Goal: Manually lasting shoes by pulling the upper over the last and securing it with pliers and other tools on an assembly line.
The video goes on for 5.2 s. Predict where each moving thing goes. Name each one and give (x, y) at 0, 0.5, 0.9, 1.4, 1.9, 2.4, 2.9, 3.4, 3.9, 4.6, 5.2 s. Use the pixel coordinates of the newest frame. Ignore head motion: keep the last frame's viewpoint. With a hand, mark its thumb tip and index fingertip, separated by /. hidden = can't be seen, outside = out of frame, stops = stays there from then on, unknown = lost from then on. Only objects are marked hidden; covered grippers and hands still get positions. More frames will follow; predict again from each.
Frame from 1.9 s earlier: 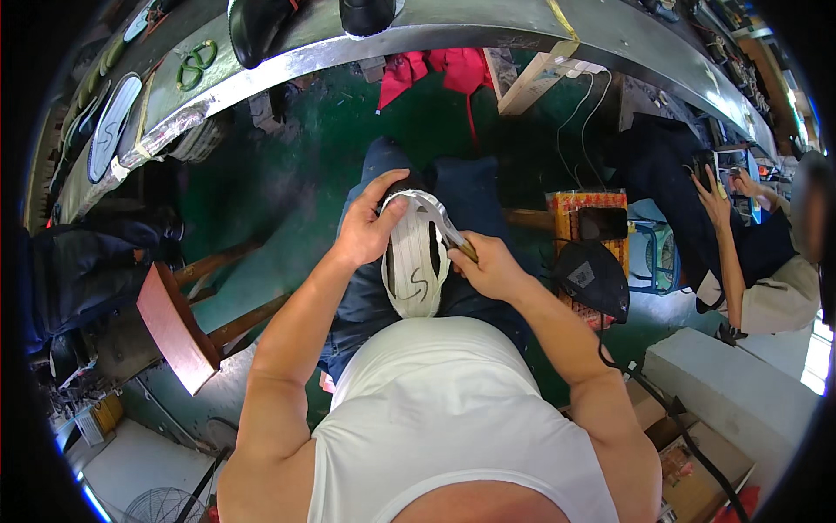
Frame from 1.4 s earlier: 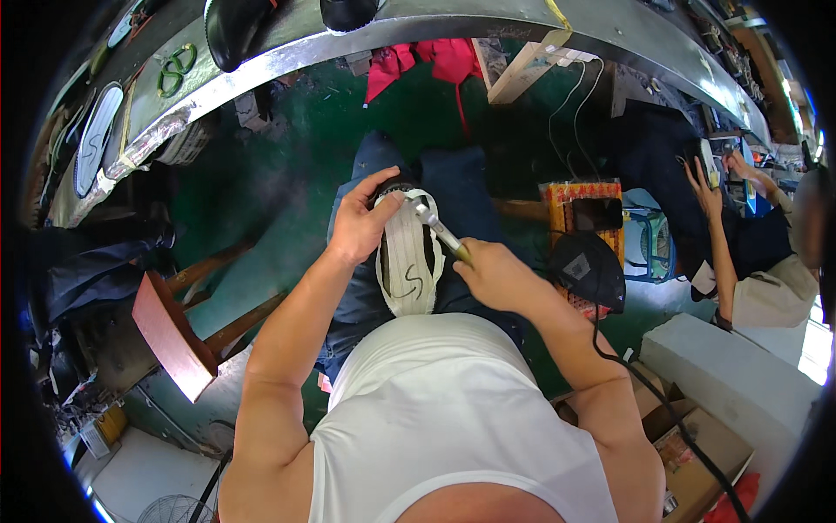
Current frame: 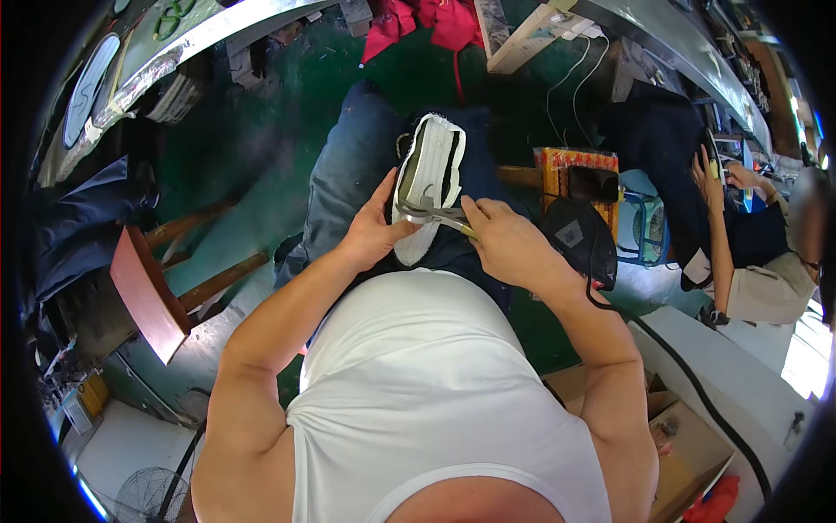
black shoe with orange laces and white insole marked S: (427, 187) (421, 185) (431, 181) (430, 190) (436, 178) (435, 181) (435, 183) (432, 186) (428, 181) (402, 168) (408, 169)
lasting pliers with yellow handles: (441, 217) (430, 215) (444, 203) (442, 199) (443, 217) (448, 173) (440, 131) (454, 161) (462, 187) (408, 178) (433, 187)
left hand: (421, 224)/(400, 173) (416, 227)/(397, 178) (428, 222)/(399, 178) (398, 194)/(419, 180) (387, 169)/(401, 167) (410, 177)/(402, 153) (425, 186)/(419, 151) (413, 211)/(387, 179) (418, 221)/(390, 172) (361, 198)/(365, 157) (369, 215)/(367, 166)
right hand: (475, 240)/(470, 204) (462, 231)/(464, 222) (475, 229)/(472, 205) (470, 219)/(478, 208) (454, 242)/(466, 236) (462, 197)/(471, 187) (453, 139)/(462, 154) (460, 174)/(476, 187) (473, 214)/(476, 225) (420, 207)/(427, 199) (440, 216)/(439, 212)

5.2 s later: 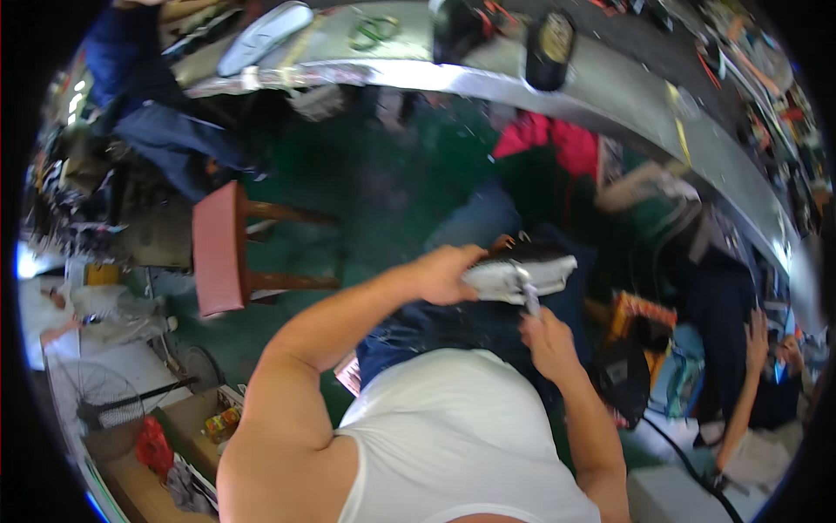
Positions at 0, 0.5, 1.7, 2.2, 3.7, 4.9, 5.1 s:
black shoe with orange laces and white insole marked S: (519, 272) (544, 288) (536, 300) (526, 295) (522, 300) (537, 297) (531, 292)
lasting pliers with yellow handles: (530, 294) hidden (567, 304) (539, 307) (542, 329) (539, 350) (572, 307)
left hand: (473, 296)/(486, 255) (559, 276)/(565, 233) (527, 280)/(518, 280) (536, 269)/(535, 260) (548, 286)/(515, 260) (511, 319)/(512, 269) (511, 315)/(508, 263)
right hand: (528, 320)/(526, 316) (581, 314)/(581, 304) (565, 334)/(569, 343) (521, 327)/(523, 333) (546, 351)/(550, 337) (542, 381)/(535, 383) (551, 338)/(544, 345)

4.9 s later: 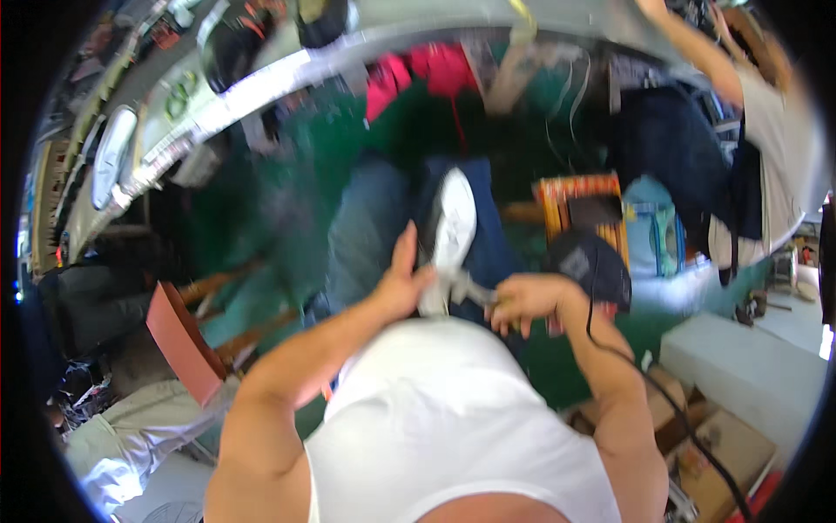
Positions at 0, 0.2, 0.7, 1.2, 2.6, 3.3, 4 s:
black shoe with orange laces and white insole marked S: (448, 238) (439, 237) (433, 242) (418, 237) (406, 237) stops
lasting pliers with yellow handles: (470, 290) (473, 234) (462, 245) (494, 156) outside stops
left hand: (432, 272)/(410, 224) (430, 268)/(402, 222) (426, 267)/(404, 226) (386, 204)/(423, 216) (423, 236)/(422, 229) (412, 234)/(405, 228) (385, 227)/(383, 230)
right hand: (494, 318)/(490, 321) (471, 274)/(473, 282) (468, 269)/(475, 278) (495, 183)/(498, 193) (432, 212)/(426, 199) (426, 224)/(420, 230) (426, 204)/(419, 197)

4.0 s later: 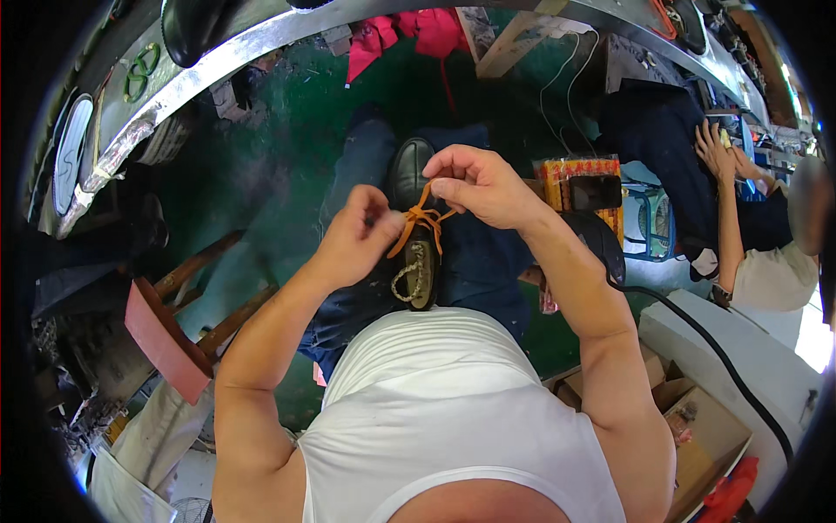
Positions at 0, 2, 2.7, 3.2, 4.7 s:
black shoe with orange laces and white insole marked S: (415, 225) (421, 216) (427, 222) (425, 225) outside
left hand: (385, 208)/(382, 211) (418, 231)/(431, 226) (408, 223)/(413, 216) (409, 236)/(403, 199) unknown
right hand: (436, 186)/(426, 176) (429, 244)/(438, 242) (460, 221)/(462, 217) (441, 245)/(433, 219) outside

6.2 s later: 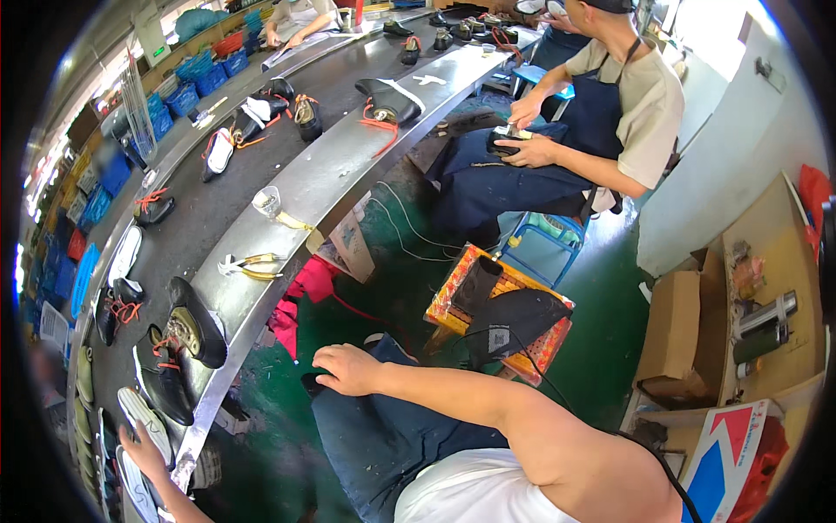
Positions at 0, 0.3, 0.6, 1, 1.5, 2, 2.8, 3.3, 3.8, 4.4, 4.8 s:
lasting pliers with yellow handles: (248, 267) (248, 267) (248, 267) (248, 267) (248, 267) (248, 267) (248, 267) (248, 267) (239, 284) (385, 395) (424, 374)
black shoe with red-orange laces and white insole: (154, 208) (154, 208) (154, 208) (154, 206) (149, 230) (146, 231) (146, 231) (154, 220) (169, 205) stops
left hand: (134, 422)/(120, 425) (143, 288)/(133, 288) (175, 219)/(159, 223) (176, 204)/(156, 203) (143, 258)/(146, 260) (146, 263)/(146, 274) (148, 284)/(148, 292) (157, 235)/(144, 241) (153, 278)/(151, 264) (339, 495)/(339, 505) outside
right hand: (320, 382)/(317, 367) (283, 326)/(275, 309) (264, 300)/(256, 274) (267, 307)/(259, 286) (267, 302)/(267, 287) (265, 299)/(255, 271) (265, 279)/(253, 258) (256, 304)/(244, 276) (262, 302)/(250, 276) (403, 400)/(402, 383) (450, 388)/(442, 370)

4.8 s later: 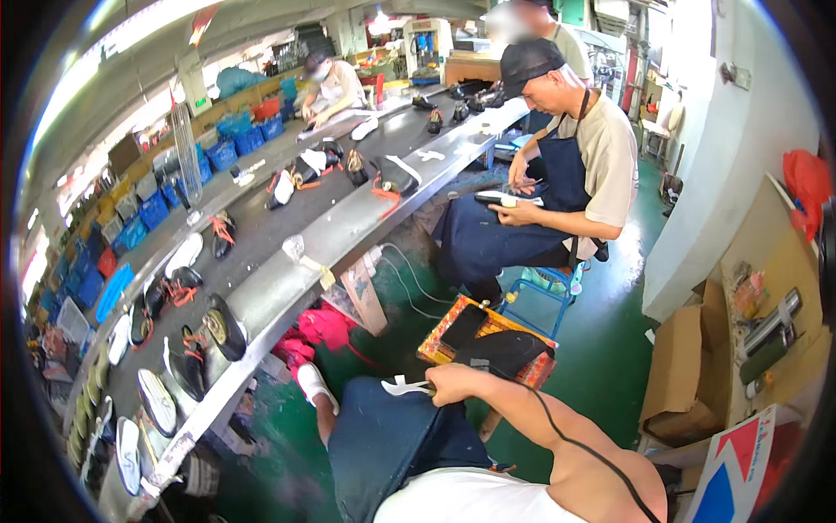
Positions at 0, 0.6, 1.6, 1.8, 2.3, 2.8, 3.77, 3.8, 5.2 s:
lasting pliers with yellow handles: (415, 387) (390, 400) (326, 411) (322, 443) (364, 395) (389, 395) (386, 421) (383, 422) (371, 407)
black slip-on shoe on an olive last: (225, 327) (226, 317) (314, 442) (334, 473) (354, 435) (358, 428) (355, 433) (354, 432) (362, 428)
left hand: outside (245, 313)/(219, 328) (320, 467)/(302, 431) (319, 471)/(307, 447) (340, 420)/(312, 403) (342, 408)/(327, 384) (334, 408)/(322, 390) (334, 407)/(322, 390) (339, 403)/(331, 389)
right hand: (437, 401)/(434, 387) (392, 412)/(391, 414) (340, 423)/(322, 399) (339, 458)/(334, 443) (360, 418)/(371, 413) (393, 411)/(386, 404) (396, 426)/(395, 431) (395, 437)/(394, 442) (384, 420)/(379, 425)

